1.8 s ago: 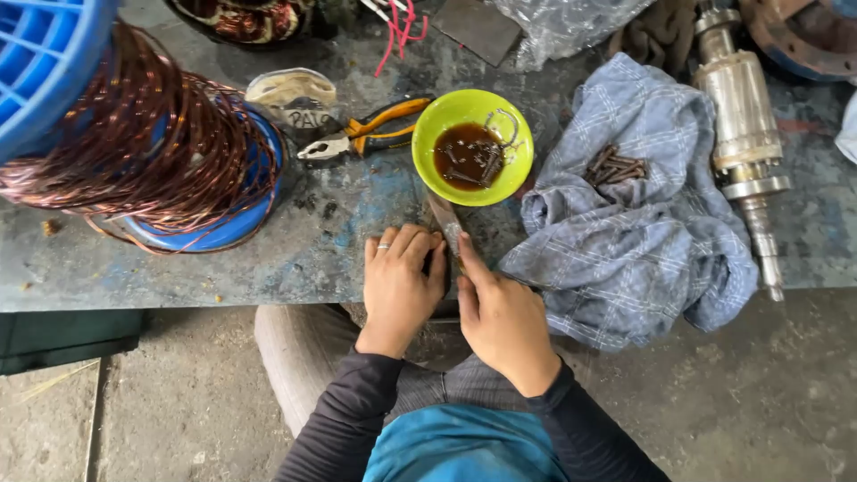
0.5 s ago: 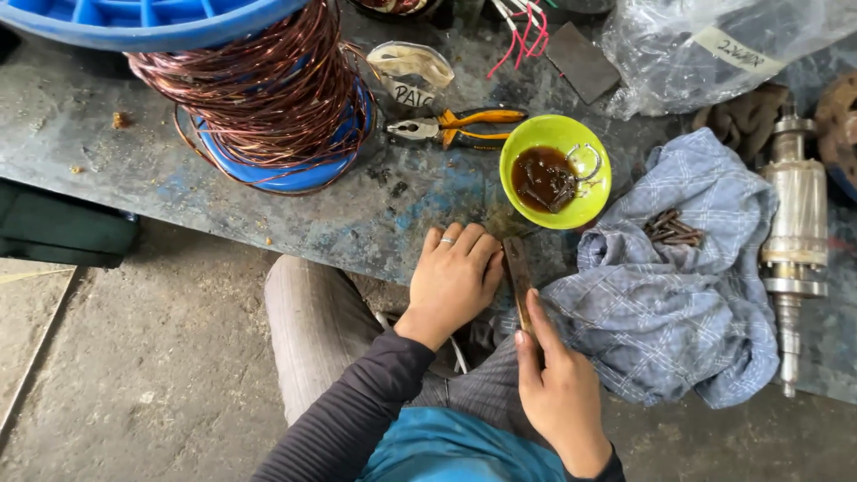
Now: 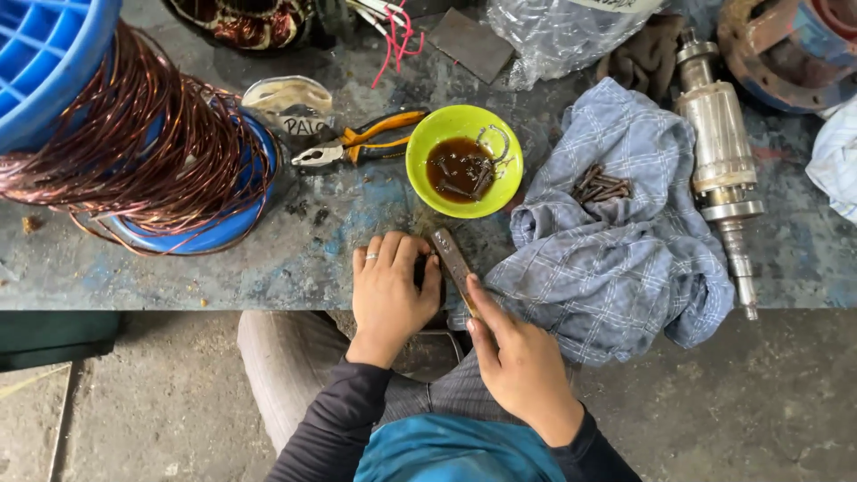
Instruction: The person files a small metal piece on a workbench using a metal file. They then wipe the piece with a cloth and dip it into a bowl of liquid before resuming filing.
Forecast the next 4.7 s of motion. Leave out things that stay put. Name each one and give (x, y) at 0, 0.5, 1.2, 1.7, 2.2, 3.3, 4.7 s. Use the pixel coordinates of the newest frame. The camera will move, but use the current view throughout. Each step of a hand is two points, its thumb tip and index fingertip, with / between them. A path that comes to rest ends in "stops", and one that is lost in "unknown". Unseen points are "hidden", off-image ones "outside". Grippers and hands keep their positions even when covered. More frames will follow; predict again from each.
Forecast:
wooden-handled file-like brush: (465, 278) (460, 270) (455, 262) (461, 273) (466, 268) (470, 278) (454, 257)
right hand: (471, 326)/(469, 276) (467, 310)/(465, 263) (457, 304)/(459, 258) (463, 313)/(464, 268) (470, 305)/(471, 259) (477, 321)/(478, 277) (459, 298)/(456, 256)

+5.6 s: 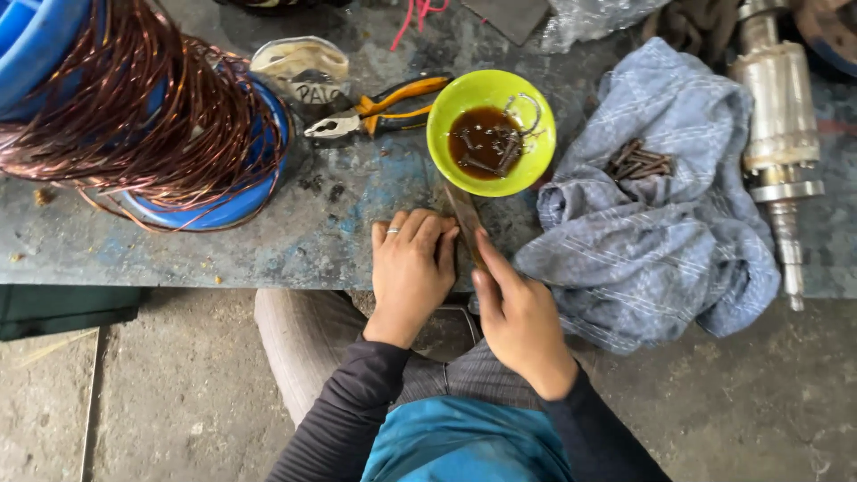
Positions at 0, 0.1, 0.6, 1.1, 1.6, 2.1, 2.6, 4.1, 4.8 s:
wooden-handled file-like brush: (477, 238) (474, 233) (482, 248) (480, 248) (478, 245) (485, 262) (488, 280) (502, 286) (487, 276)
left hand: (456, 229)/(449, 231) (454, 229)/(447, 233) (453, 234)/(447, 235) (451, 237)/(446, 236) (446, 230)/(443, 234) (455, 234)/(449, 235) (453, 234)/(446, 235) (453, 243)/(448, 236) (448, 244)/(444, 252)
right hand: (473, 274)/(468, 230) (476, 266)/(466, 221) (482, 278)/(474, 234) (486, 291)/(477, 242) (481, 295)/(481, 244) (482, 302)/(475, 252) (492, 324)/(481, 273) (501, 332)/(499, 279) (484, 322)/(486, 270)

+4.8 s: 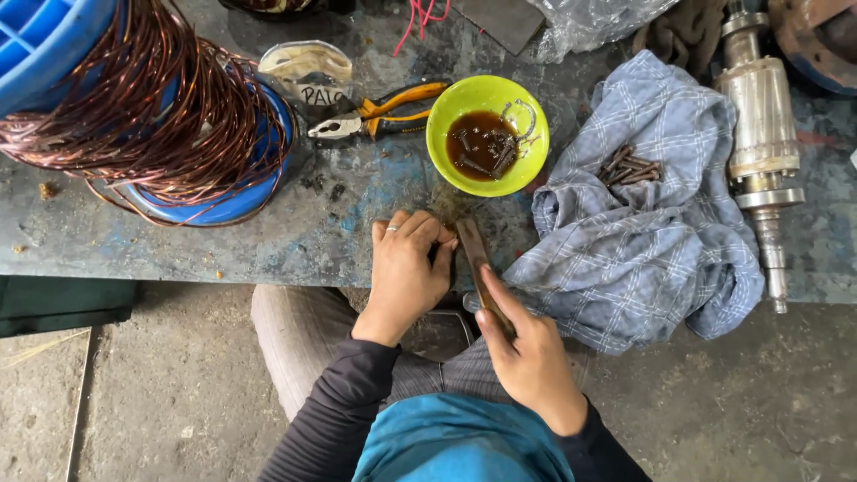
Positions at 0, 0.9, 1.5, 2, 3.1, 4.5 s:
wooden-handled file-like brush: (483, 273) (477, 261) (483, 275) (478, 260) (468, 242) (474, 250)
right hand: (480, 318)/(482, 267) (477, 307)/(467, 259) (481, 323)/(481, 273) (478, 305)/(477, 257) (468, 279)/(465, 234) (470, 290)/(471, 241)

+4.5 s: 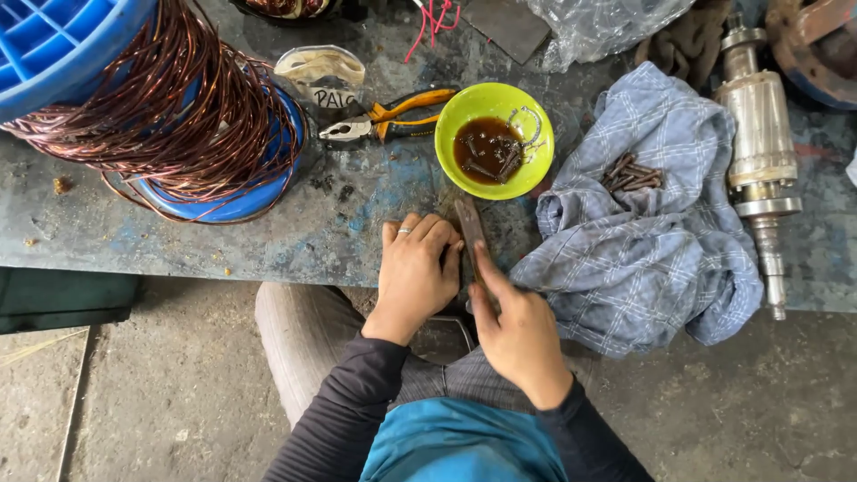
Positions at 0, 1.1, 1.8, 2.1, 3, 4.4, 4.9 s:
wooden-handled file-like brush: (479, 252) (484, 282) (506, 291) (485, 262) (475, 257) (471, 248) (475, 253)
right hand: (475, 291)/(476, 243) (476, 331)/(483, 281) (503, 342)/(505, 293) (478, 306)/(484, 256) (469, 301)/(471, 251) (469, 298)/(470, 234) (472, 297)/(472, 234)

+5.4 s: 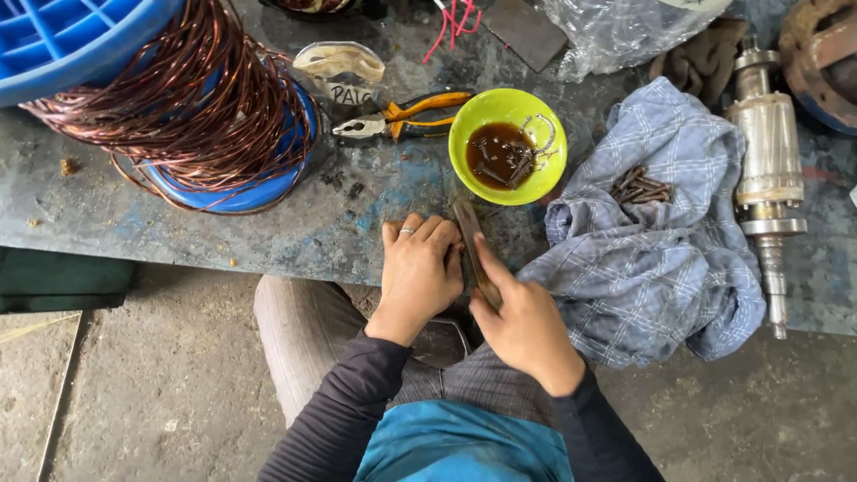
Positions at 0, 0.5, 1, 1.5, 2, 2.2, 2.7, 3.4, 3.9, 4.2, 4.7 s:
wooden-handled file-like brush: (478, 249) (485, 251) (495, 277) (483, 247) (482, 248) (483, 255) (493, 274) (500, 276) (494, 275) stops
right hand: (478, 299)/(473, 236) (483, 297)/(481, 234) (489, 325)/(489, 260) (480, 296)/(478, 234) (482, 295)/(476, 238) (486, 303)/(478, 246) (489, 321)/(489, 256) (496, 328)/(495, 261) (493, 325)/(489, 265) (486, 323)/(487, 266) (485, 325)/(486, 267)

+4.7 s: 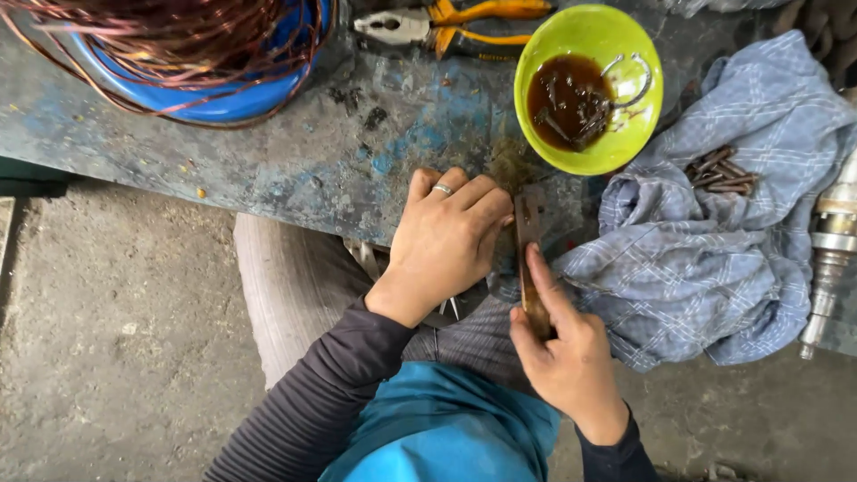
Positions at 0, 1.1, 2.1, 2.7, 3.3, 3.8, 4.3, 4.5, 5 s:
wooden-handled file-like brush: (533, 261) (529, 267) (537, 246) (552, 229) (554, 228) (549, 204) (541, 212) (539, 210) (541, 199)
right hand: (514, 315)/(530, 249) (508, 316)/(531, 261) (522, 301)/(536, 232) (540, 290)/(549, 217) (562, 283)/(561, 213) (553, 241)/(554, 195) (545, 257)/(548, 212) (538, 262)/(542, 215) (542, 248)/(550, 197)

